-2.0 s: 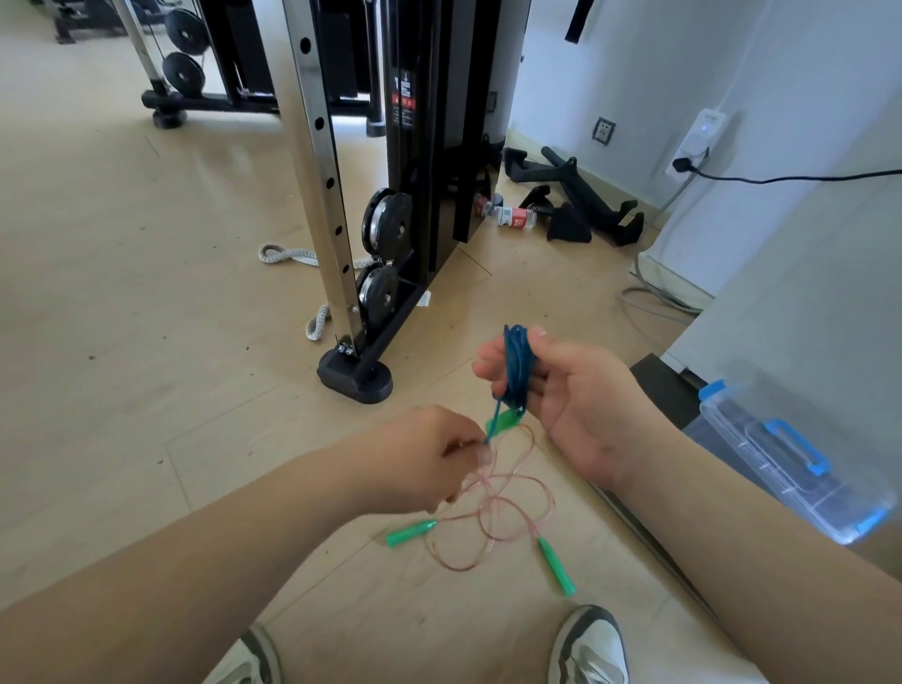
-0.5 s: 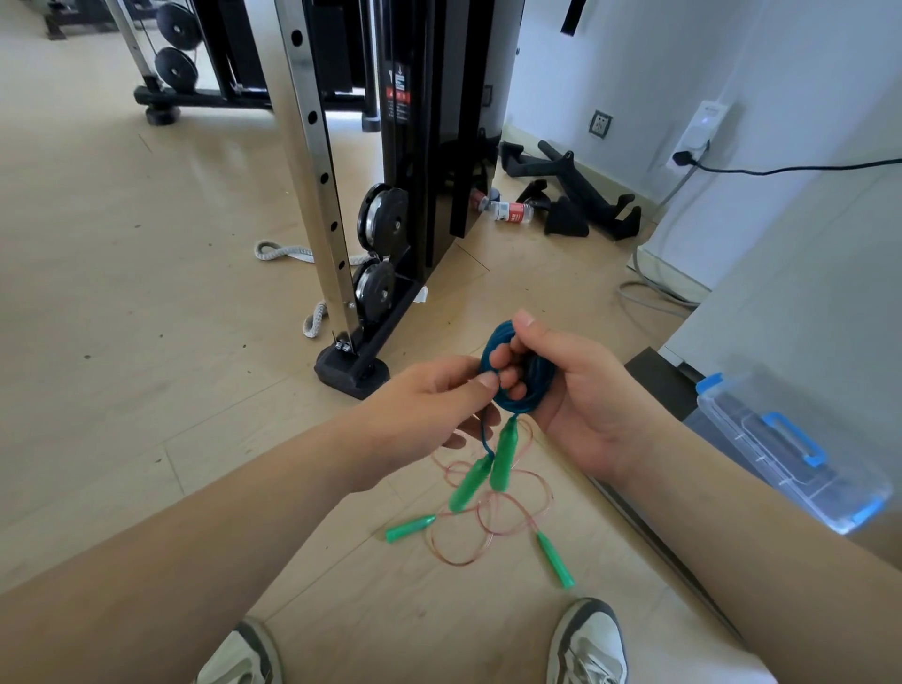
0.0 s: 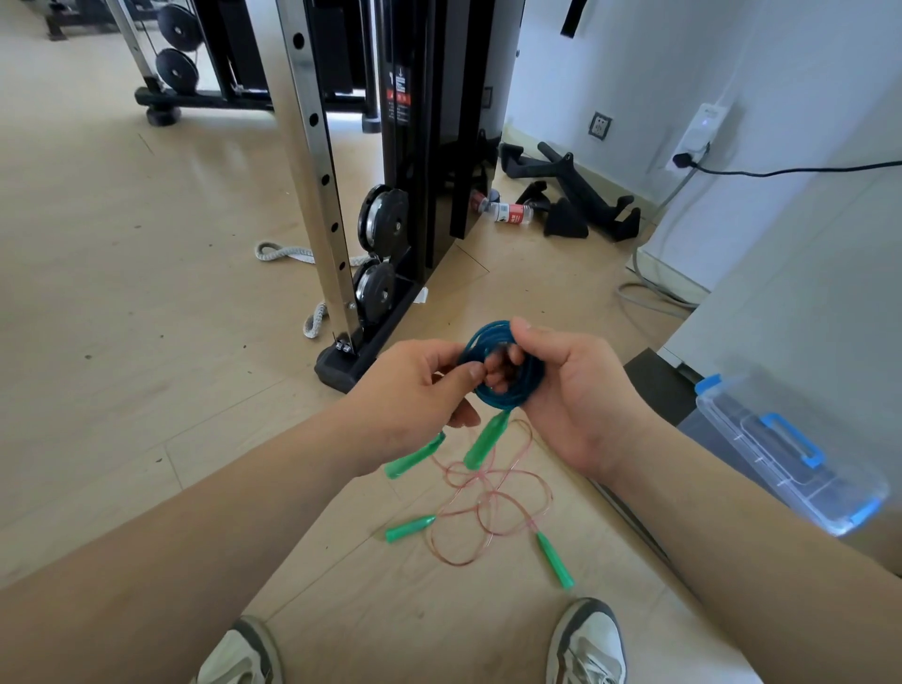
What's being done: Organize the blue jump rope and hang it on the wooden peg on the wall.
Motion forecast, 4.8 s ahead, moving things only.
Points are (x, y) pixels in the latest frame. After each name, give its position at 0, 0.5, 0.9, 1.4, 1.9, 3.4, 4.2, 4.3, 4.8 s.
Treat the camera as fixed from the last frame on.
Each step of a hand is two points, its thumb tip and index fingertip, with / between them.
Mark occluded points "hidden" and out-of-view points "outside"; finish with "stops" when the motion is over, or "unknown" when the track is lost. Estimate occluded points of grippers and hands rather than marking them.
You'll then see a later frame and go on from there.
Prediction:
blue jump rope with green handles: (500, 368) (480, 397) (476, 403) (511, 378) (512, 379) (493, 394) (498, 384) (484, 386) (504, 395)
left hand: (478, 362)/(495, 377) (462, 371)/(463, 388) (459, 378)/(453, 391) (467, 424)/(483, 435) (470, 450)/(453, 467) (432, 360)/(433, 354) (516, 420)/(498, 391) (514, 421)/(493, 388) (481, 464)/(485, 394)
right hand: (511, 328)/(517, 361) (476, 382)/(465, 387) (472, 361)/(484, 399) (517, 333)/(524, 367) (533, 330)/(522, 372) (501, 346)/(502, 380) (503, 349)/(510, 373) (495, 357)/(502, 382) (509, 347)/(509, 381)

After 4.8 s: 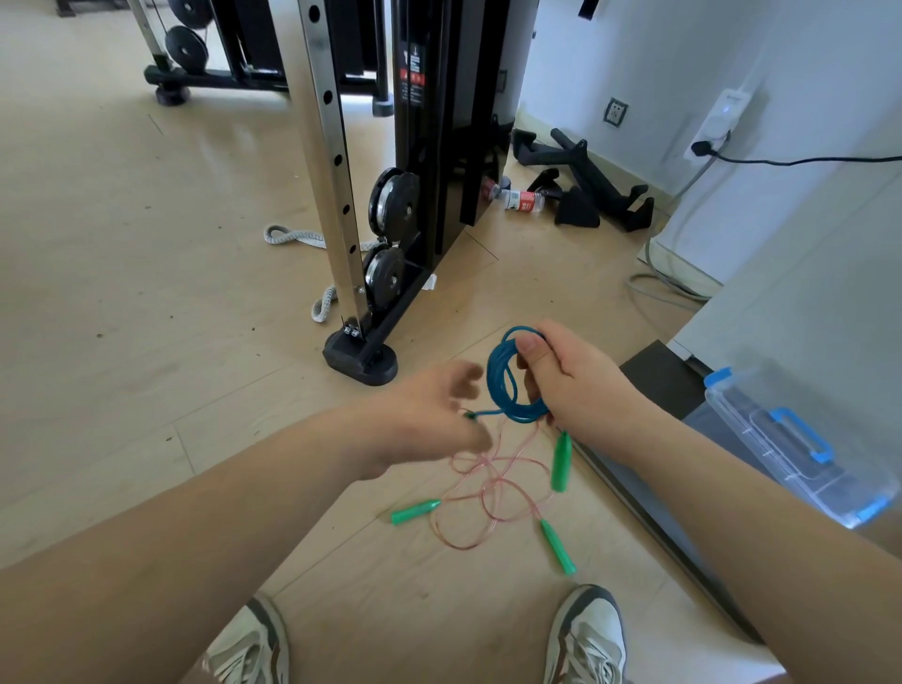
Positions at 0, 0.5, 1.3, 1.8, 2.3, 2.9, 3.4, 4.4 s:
blue jump rope with green handles: (516, 379) (506, 377) (498, 375) (495, 375) (487, 357) (462, 365) (481, 377) (494, 361)
left hand: (492, 447)/(496, 379) (494, 389)/(511, 378) (493, 356)/(508, 351) (491, 382)/(497, 379) (460, 346)/(489, 332) (443, 354)/(460, 348) (469, 372)/(489, 361) (470, 347)/(489, 327)
right hand: (522, 331)/(522, 365) (514, 333)/(515, 367) (509, 338)/(516, 374) (509, 334)/(513, 371) (505, 358)/(498, 371) (533, 385)/(515, 377) (546, 344)/(553, 334) (533, 406)/(519, 401)

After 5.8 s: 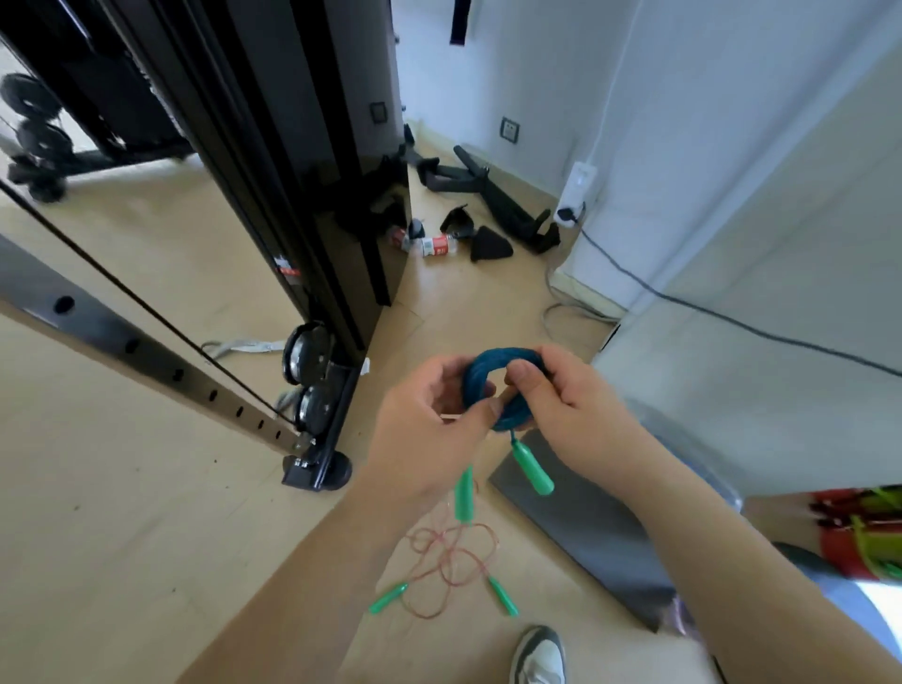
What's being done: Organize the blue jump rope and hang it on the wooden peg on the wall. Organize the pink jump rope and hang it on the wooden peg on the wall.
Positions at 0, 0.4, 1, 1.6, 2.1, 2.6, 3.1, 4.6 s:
blue jump rope with green handles: (505, 391) outside outside outside outside outside outside hidden
left hand: (494, 406)/(485, 367) outside outside outside outside outside outside (362, 85)/(361, 108)
right hand: (512, 362)/(503, 377) outside outside outside outside outside outside outside/(295, 13)

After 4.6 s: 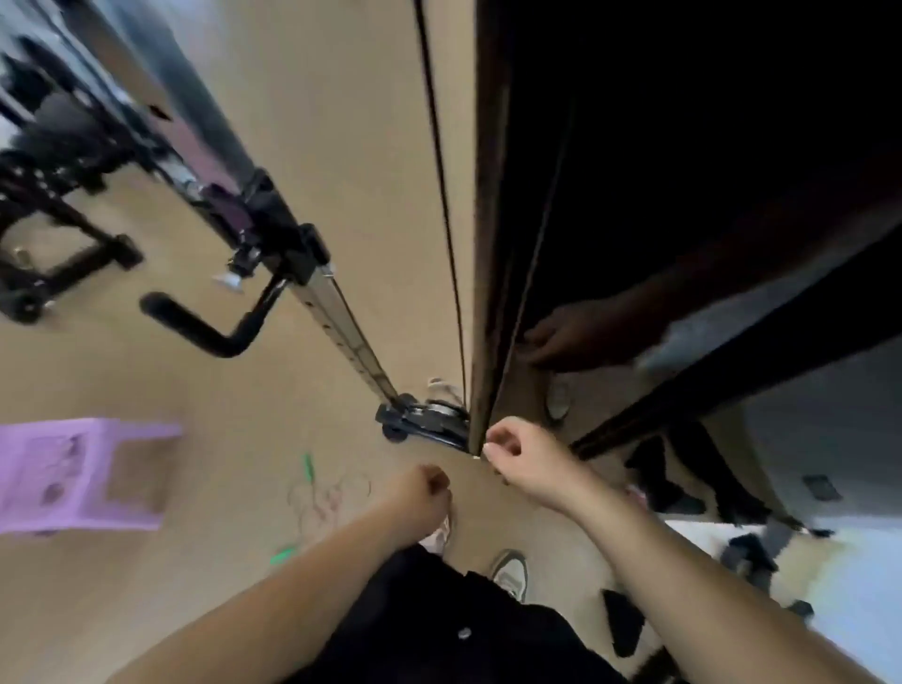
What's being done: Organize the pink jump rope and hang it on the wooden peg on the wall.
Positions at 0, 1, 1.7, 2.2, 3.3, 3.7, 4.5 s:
pink jump rope with green handles: (321, 508) (321, 508) (321, 508) (321, 508) (321, 508) (327, 512) (257, 501)
left hand: (447, 494)/(448, 490) (89, 440)/(102, 436) (54, 321)/(77, 323) (73, 434)/(98, 438) (274, 506)/(274, 509) (278, 511)/(277, 511) (257, 497)/(286, 495)
right hand: (484, 448)/(481, 444) (131, 411)/(135, 419) (112, 348)/(112, 362) (103, 474)/(96, 483) (282, 547)/(282, 555) (294, 541)/(294, 548) (261, 520)/(254, 504)

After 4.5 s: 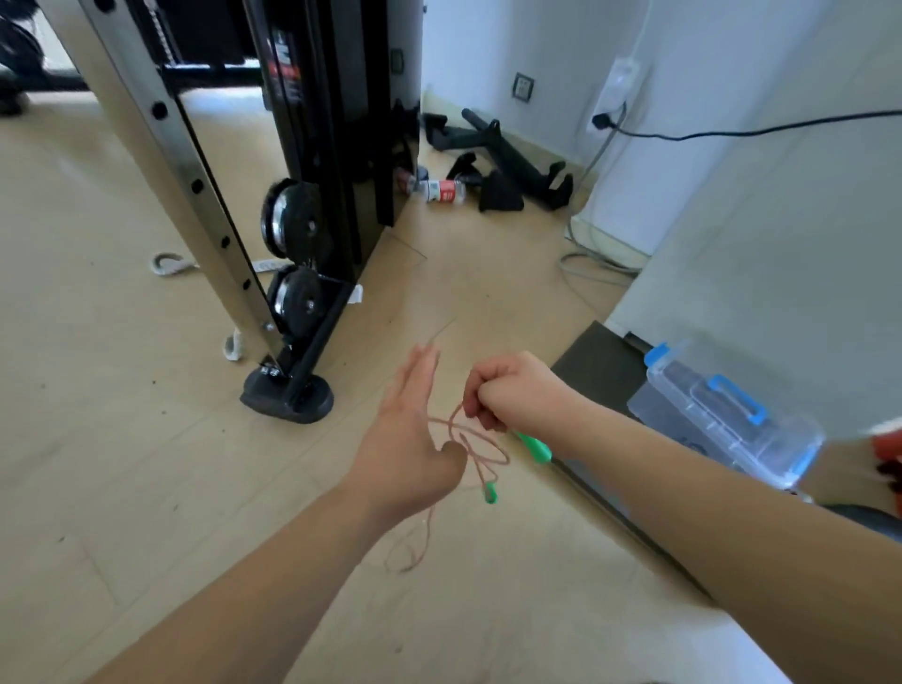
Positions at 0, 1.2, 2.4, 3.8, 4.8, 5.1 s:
pink jump rope with green handles: (458, 458) (475, 521) (429, 539) (424, 520) (486, 526) (460, 506)
left hand: (450, 441)/(440, 347) (438, 398)/(444, 428) (469, 386)/(494, 377) (450, 384)/(451, 414) (535, 461)/(511, 487) (462, 343)/(451, 382)
right hand: (497, 404)/(469, 417) (511, 347)/(487, 388) (478, 332)/(473, 383) (484, 343)/(456, 351) (510, 350)/(494, 364) (486, 356)/(476, 389)

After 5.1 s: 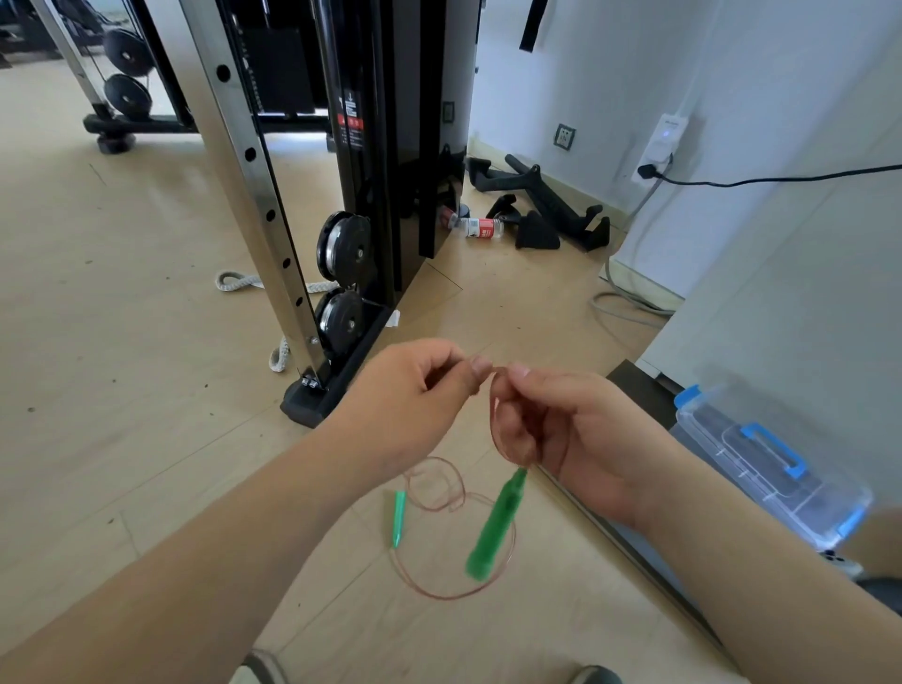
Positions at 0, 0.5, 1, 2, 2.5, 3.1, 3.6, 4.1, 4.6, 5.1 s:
pink jump rope with green handles: (472, 505) (467, 517) (527, 448) (528, 418) (528, 405) (524, 421) (535, 422) (544, 404) (520, 425) (526, 411)
left hand: (484, 360)/(472, 395) (511, 383)/(501, 403) (516, 469)/(503, 496) (539, 440)/(525, 459) (485, 434)/(480, 468) (473, 369)/(470, 395) (525, 410)/(514, 425) (518, 466)/(526, 484) (474, 382)/(473, 415) (511, 395)/(518, 421)
right hand: (505, 373)/(494, 401) (518, 377)/(497, 413) (541, 360)/(508, 371) (529, 378)/(514, 411) (538, 360)/(496, 366) (528, 384)/(488, 406) (533, 390)/(513, 415) (557, 362)/(518, 369) (525, 383)/(482, 409) (530, 385)/(522, 430)

